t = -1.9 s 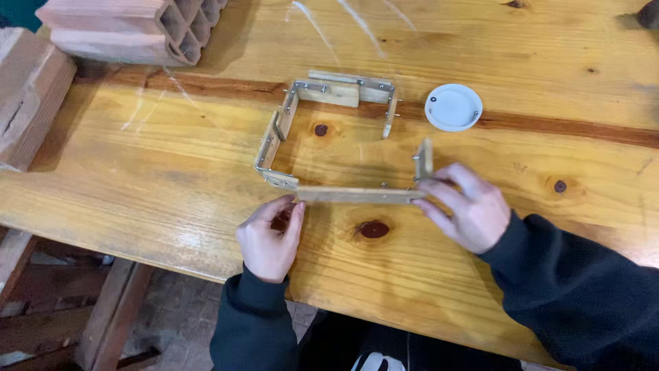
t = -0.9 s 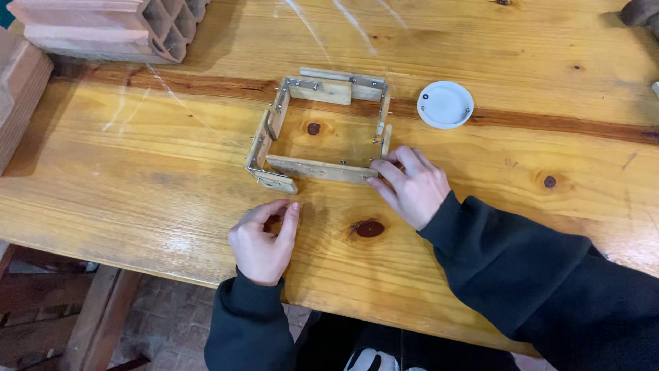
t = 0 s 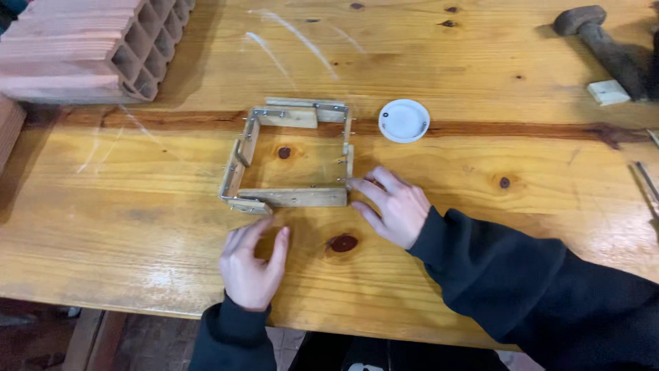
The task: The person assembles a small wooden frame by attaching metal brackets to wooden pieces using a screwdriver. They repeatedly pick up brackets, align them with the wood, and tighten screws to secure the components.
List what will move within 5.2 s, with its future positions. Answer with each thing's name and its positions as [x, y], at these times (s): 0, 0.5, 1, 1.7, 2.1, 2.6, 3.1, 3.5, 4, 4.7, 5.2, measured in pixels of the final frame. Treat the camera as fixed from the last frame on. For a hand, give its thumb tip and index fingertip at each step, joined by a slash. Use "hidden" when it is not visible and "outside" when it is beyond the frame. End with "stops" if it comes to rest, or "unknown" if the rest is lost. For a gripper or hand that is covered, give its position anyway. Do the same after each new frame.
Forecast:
left hand: [287, 230]/[275, 222] [393, 197]/[397, 181] [384, 192]/[389, 169] [371, 208]/[382, 185] [359, 214]/[371, 189] [313, 299]/[341, 248] [311, 274]/[341, 236] [277, 279]/[312, 239] [212, 313]/[243, 264] [180, 288]/[206, 253] [312, 205]/[306, 188]
right hand: [356, 203]/[352, 186] [461, 205]/[444, 196] [513, 194]/[483, 175] [504, 209]/[478, 186] [511, 213]/[485, 190] [579, 303]/[535, 267] [597, 288]/[541, 256] [625, 284]/[554, 252] [653, 299]/[573, 262] [602, 224]/[535, 200] [373, 182]/[361, 176]

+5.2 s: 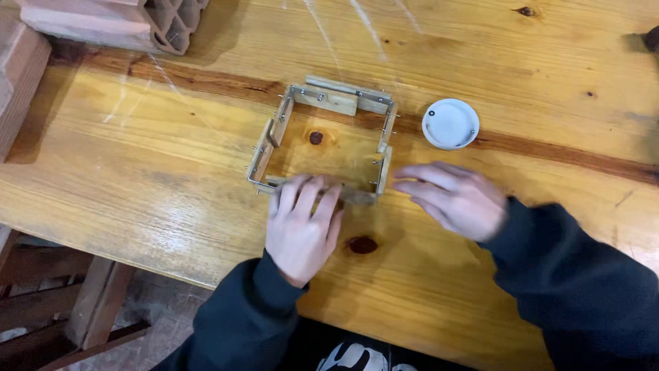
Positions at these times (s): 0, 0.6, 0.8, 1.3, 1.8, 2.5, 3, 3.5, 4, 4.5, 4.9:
L-shaped wooden piece with metal bracket: [344, 193] [359, 205] [393, 219] [498, 201] [521, 191] [547, 201] [572, 217] [571, 217] [512, 199] stops
black and yellow screwdriver: outside outside outside outside outside outside outside [611, 312] [537, 290] [531, 284] [532, 283]
left hand: [344, 207]/[342, 191] [342, 194]/[349, 192] [384, 204]/[389, 205] [501, 218]/[493, 206] [507, 211]/[500, 195] [538, 210]/[543, 203] [575, 225]/[583, 220] [566, 226]/[571, 219] [501, 211]/[508, 202] [498, 211]/[506, 201] [495, 210]/[503, 201]
right hand: [411, 194]/[400, 185] [403, 199]/[394, 204] [436, 229]/[437, 236] [528, 273]/[515, 264] [502, 239]/[503, 237] [621, 296]/[632, 286] outside [634, 330]/[619, 318] [543, 300]/[530, 294] [535, 293]/[524, 291] [539, 290]/[528, 289]

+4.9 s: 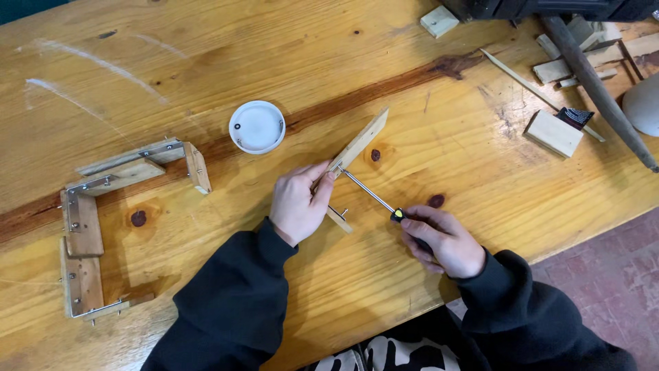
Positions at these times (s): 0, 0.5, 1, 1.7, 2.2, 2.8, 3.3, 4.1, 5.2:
right hand: [404, 221]/[399, 224] [396, 221]/[397, 226] [398, 217]/[403, 199] [410, 218]/[402, 215] [404, 215]/[400, 202] [408, 218]/[404, 203] [407, 217]/[404, 201] [404, 216]/[403, 199] [406, 219]/[405, 204]

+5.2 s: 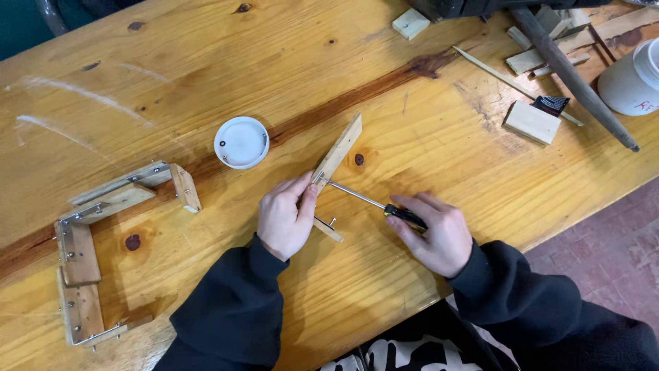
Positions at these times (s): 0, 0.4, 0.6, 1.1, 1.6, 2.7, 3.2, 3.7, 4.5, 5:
L-shaped wooden piece with metal bracket: [332, 163] [330, 163] [329, 162] [331, 160] [329, 165] [347, 169] [307, 175] [293, 214] [284, 212] [301, 186]
black and yellow screwdriver: [392, 210] [393, 210] [391, 208] [390, 211] [417, 197] [458, 169] stops
left hand: [313, 190]/[316, 175] [320, 188]/[315, 171] [320, 186]/[316, 175] [314, 188]/[313, 177] [312, 185]/[313, 178] [325, 197]/[329, 189] [292, 199]/[296, 191] [275, 220]/[279, 212] [270, 224]/[268, 209] [320, 256]/[286, 189]
right hand: [390, 219]/[388, 204] [390, 218]/[387, 203] [393, 215]/[389, 204] [395, 215]/[390, 209] [417, 205]/[411, 186] [335, 202]/[335, 189] [290, 200]/[293, 202] [255, 153]/[252, 147] [291, 204]/[291, 205] [305, 176]/[307, 172]

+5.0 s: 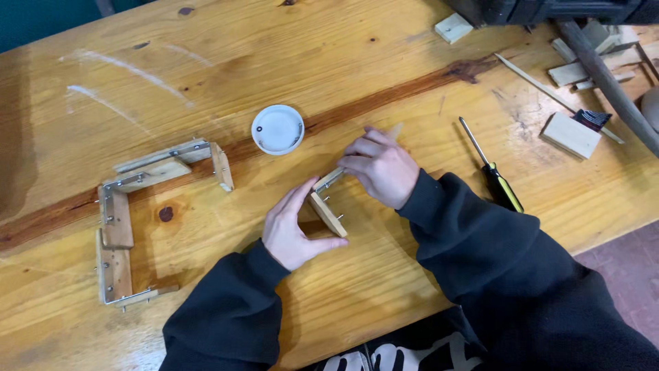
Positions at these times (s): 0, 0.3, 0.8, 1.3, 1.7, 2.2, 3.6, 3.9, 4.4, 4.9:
L-shaped wooden piece with metal bracket: [336, 176] [354, 165] [436, 134] [377, 137] [359, 149] [358, 146] [359, 142] [352, 139] stops
black and yellow screwdriver: [493, 174] [493, 174] [495, 176] [431, 235] [398, 227] [399, 227] [406, 218] [401, 225] stops
left hand: [349, 247]/[322, 178] [356, 239]/[329, 176] [429, 213]/[407, 147] [383, 219]/[345, 153] [372, 229]/[335, 168] [374, 227]/[333, 167] [377, 220]/[335, 165] [377, 216]/[332, 165] stops
right hand: [340, 168]/[343, 164] [369, 175]/[367, 159] [488, 187]/[510, 161] [437, 242]/[423, 224] [404, 231]/[387, 219] [405, 231]/[388, 218] [398, 229]/[400, 215] [411, 227]/[398, 239] [392, 227]/[391, 210] [391, 227]/[389, 223]

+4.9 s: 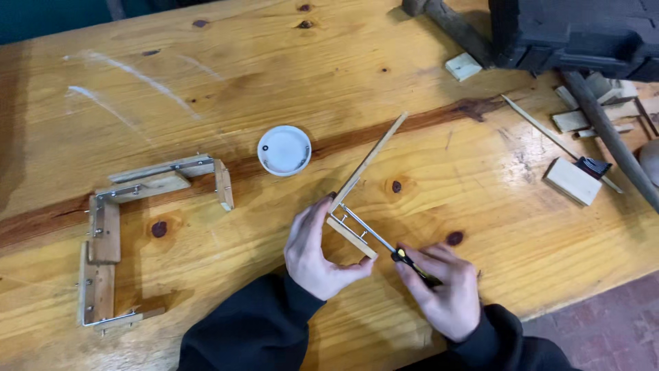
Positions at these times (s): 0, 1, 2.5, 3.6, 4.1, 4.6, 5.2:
L-shaped wooden piece with metal bracket: [359, 170] [352, 168] [347, 170] stops
left hand: [378, 252]/[336, 197] [376, 249]/[330, 196] [374, 249]/[325, 196] stops
right hand: [394, 264]/[392, 260] [404, 259]/[394, 264] [397, 257]/[392, 250] [403, 249]/[395, 264] [402, 252]/[389, 253] [402, 256]/[395, 240] [409, 256]/[396, 258]

